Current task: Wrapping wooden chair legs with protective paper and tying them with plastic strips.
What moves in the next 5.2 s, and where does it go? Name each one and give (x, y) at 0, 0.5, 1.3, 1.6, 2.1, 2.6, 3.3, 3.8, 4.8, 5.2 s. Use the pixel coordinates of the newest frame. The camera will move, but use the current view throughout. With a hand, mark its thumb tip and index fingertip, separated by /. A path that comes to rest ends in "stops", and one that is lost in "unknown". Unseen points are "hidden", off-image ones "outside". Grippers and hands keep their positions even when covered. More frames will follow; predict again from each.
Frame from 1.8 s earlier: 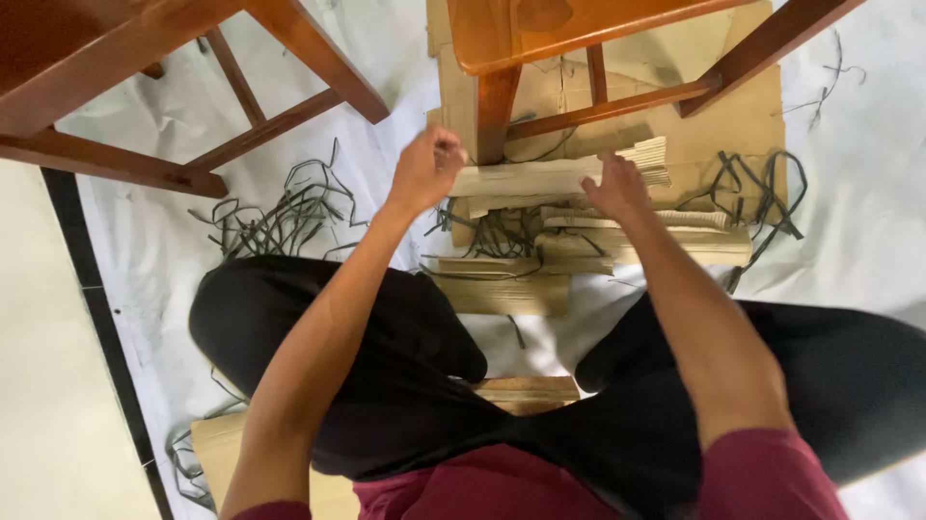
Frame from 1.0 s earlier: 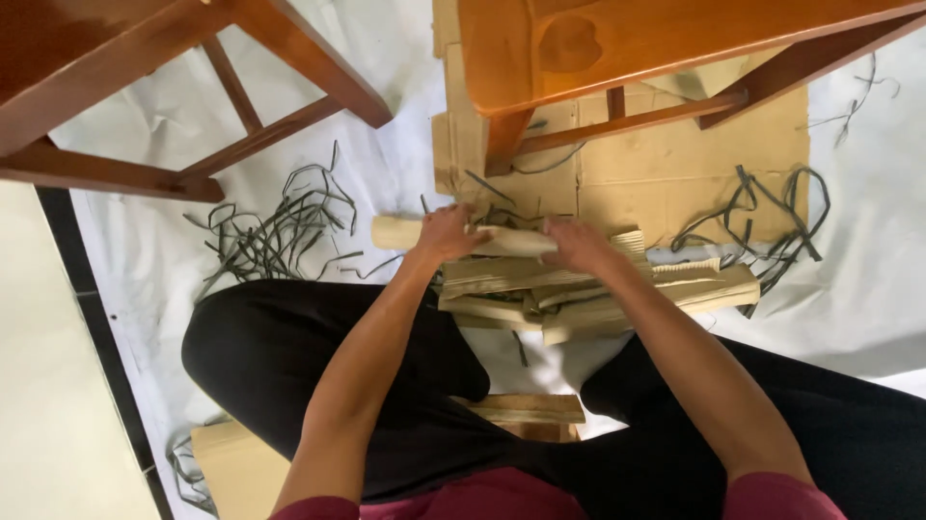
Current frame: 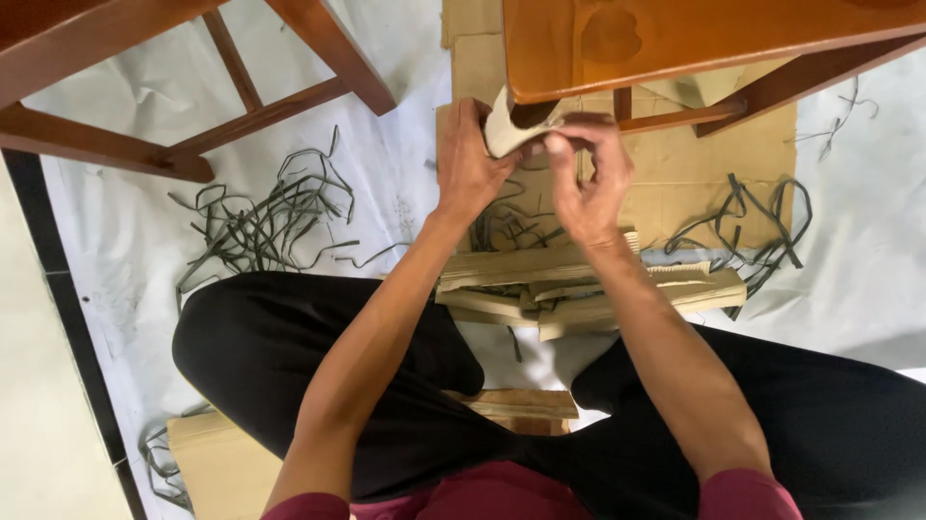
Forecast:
corrugated paper wrapping sheet: (506, 130) (488, 136) (504, 106) (498, 129) (501, 131) (498, 134) (505, 123) (496, 137) stops
dark plastic tie strip: hidden hidden hidden hidden (589, 175) (481, 43) (501, 96) (490, 91) (507, 109) (502, 103)
left hand: (535, 147)/(489, 117) (523, 144)/(491, 116) (518, 115)/(485, 92) (517, 113)/(491, 52) (491, 59)/(506, 42) (493, 32)/(509, 56) (497, 87)/(489, 100) (493, 127)/(486, 127) (494, 115)/(489, 101) (506, 105)/(508, 128)
right hand: (555, 135)/(563, 127) (547, 194)/(542, 180) (553, 98)/(548, 87) (524, 96)/(534, 71) (524, 101)/(528, 71) (522, 101)/(533, 79) (534, 109)/(539, 111) (508, 118)/(507, 110) (520, 117)/(516, 112) (517, 133)/(514, 125)

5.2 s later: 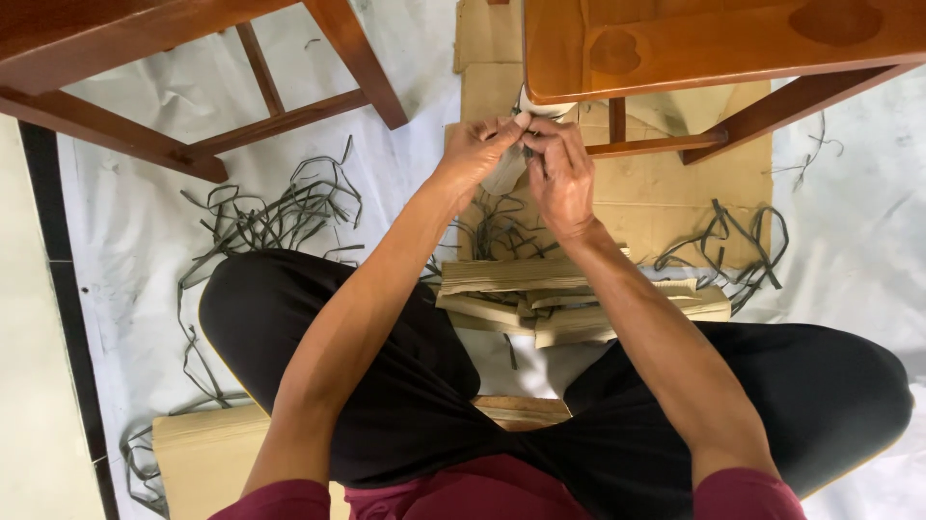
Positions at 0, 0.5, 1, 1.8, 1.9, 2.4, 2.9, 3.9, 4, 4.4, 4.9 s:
dark plastic tie strip: (521, 118) (519, 116) (522, 112) (543, 116) (538, 116) (533, 115) (524, 115) (535, 116) (533, 118) stops
left hand: (525, 121)/(523, 143) (491, 97)/(490, 111) (488, 87)/(488, 96) (523, 104)/(520, 78) (525, 116)/(523, 76) (531, 130)/(511, 116) (518, 125)/(510, 96) (517, 108)/(508, 114) (517, 113)/(506, 116) (518, 119)/(517, 123) (521, 129)/(523, 129)
right hand: (533, 146)/(533, 138) (560, 148)/(561, 149) (538, 131)/(542, 132) (552, 126)/(545, 133) (554, 123)/(546, 132) (546, 118)/(540, 127) (544, 120)/(535, 126) (557, 124)/(548, 133) (553, 129)/(543, 135) (522, 144)/(511, 149) (525, 146)/(530, 139)

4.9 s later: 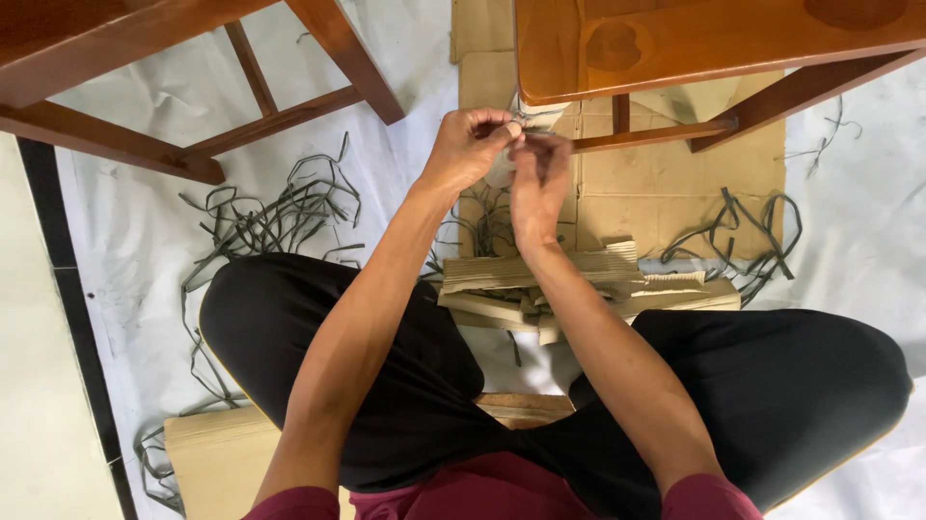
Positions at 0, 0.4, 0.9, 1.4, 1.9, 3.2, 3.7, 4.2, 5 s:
left hand: (517, 127)/(519, 127) (515, 126)/(516, 120) (507, 127)/(509, 118) (511, 125)/(507, 121) (514, 117)/(505, 124) (512, 121)/(504, 118) (503, 100)/(495, 103) (489, 149)/(495, 140) (505, 159)/(482, 124)
right hand: (521, 145)/(526, 137) (523, 137)/(529, 128) (520, 128)/(519, 127) (520, 128)/(521, 130) (527, 125)/(528, 126) (527, 126)/(536, 123) (544, 127)/(551, 124) (558, 198)/(556, 197) (547, 251)/(549, 255)

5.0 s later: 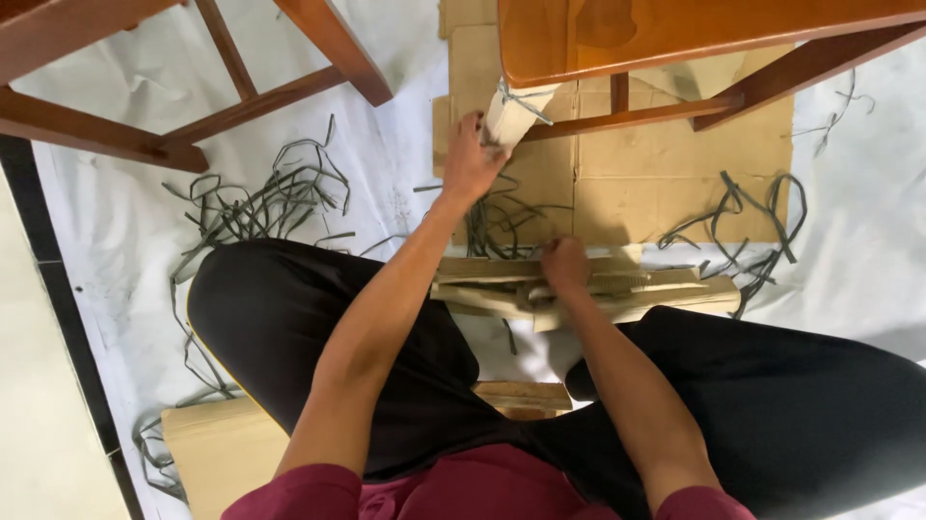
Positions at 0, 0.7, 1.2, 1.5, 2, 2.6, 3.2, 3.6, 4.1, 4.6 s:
dark plastic tie strip: hidden hidden (693, 215) (679, 221) (569, 171) (553, 84) (549, 84) (539, 100) (526, 109) (496, 120)
tangled bunch of dark plastic strips: (503, 228) (541, 251) (544, 239) (547, 249) (514, 251) stops
left hand: (504, 148)/(479, 111) (543, 273)/(536, 262) (514, 262)/(506, 245) (513, 273)/(504, 265) (489, 197)/(486, 178) (481, 79)/(500, 17) (481, 64)/(491, 55) (479, 92)/(470, 95) (503, 96)/(497, 100) (493, 135)/(488, 134)
right hand: (549, 240)/(551, 245) (574, 249)/(574, 247) (676, 233)/(680, 225) (671, 232)/(674, 227) (567, 155)/(565, 144) (555, 83)/(559, 78) (550, 92)/(551, 73) (541, 112)/(543, 116) (532, 130)/(535, 130) (502, 139)/(509, 139)

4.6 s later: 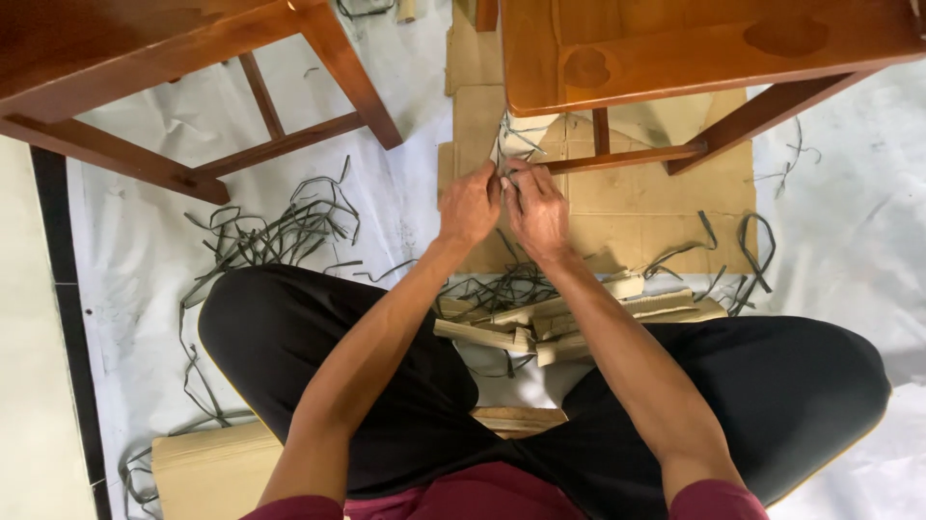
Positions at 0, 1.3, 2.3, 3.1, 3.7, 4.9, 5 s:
left hand: (497, 177)/(492, 176) (497, 176)/(503, 161) (489, 156)/(492, 165) (469, 138)/(473, 145) (472, 134)/(475, 145) (503, 157)/(505, 165) (503, 157)/(505, 164)
right hand: (506, 181)/(513, 181) (517, 180)/(507, 169) (514, 184)/(517, 177) (532, 175)/(544, 167) (533, 163)/(526, 165) (509, 179)/(497, 183) (508, 181)/(499, 184)

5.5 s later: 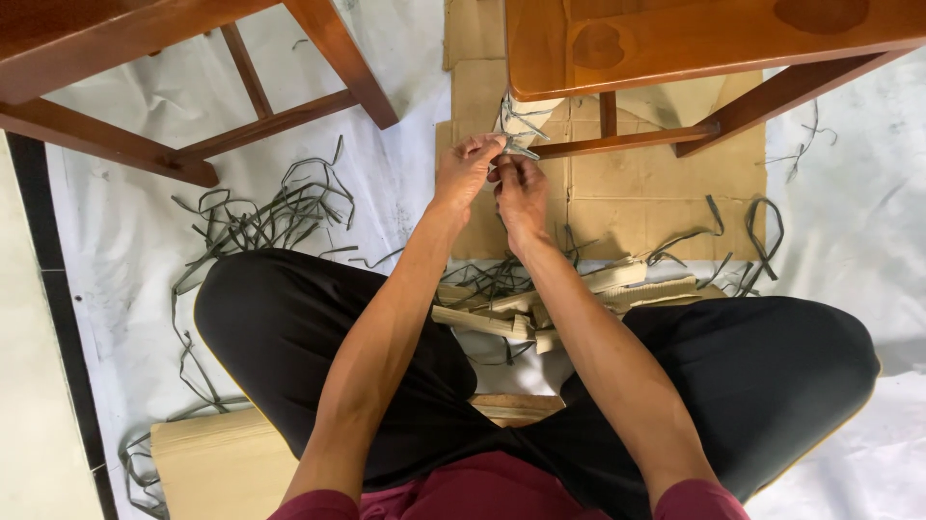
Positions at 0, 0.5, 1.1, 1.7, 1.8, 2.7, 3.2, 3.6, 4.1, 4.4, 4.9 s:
dark plastic tie strip: (512, 149) (514, 148) (513, 142) (508, 139) (511, 139) (531, 138) stops
dark plastic tie strip: hidden hidden hidden hidden hidden hidden (547, 241) (570, 136) (582, 186) (504, 117) (476, 139)
left hand: (500, 140)/(502, 142) (501, 145)/(496, 141) (501, 145)/(496, 135) (491, 133)/(487, 130) (488, 133)/(484, 129) (485, 150)/(480, 138) (484, 157)/(481, 144) (483, 127)/(484, 106) (511, 98)/(520, 100) (497, 116)/(503, 111) (441, 138)/(445, 139)
right hand: (503, 158)/(494, 162) (510, 155)/(506, 159) (519, 144)/(511, 144) (531, 136)/(524, 137) (532, 136)/(523, 138) (512, 268)/(515, 246) (560, 245)/(565, 248) (577, 126)/(589, 111) (539, 104)/(539, 87) (545, 103)/(546, 83) (557, 143)/(553, 149)

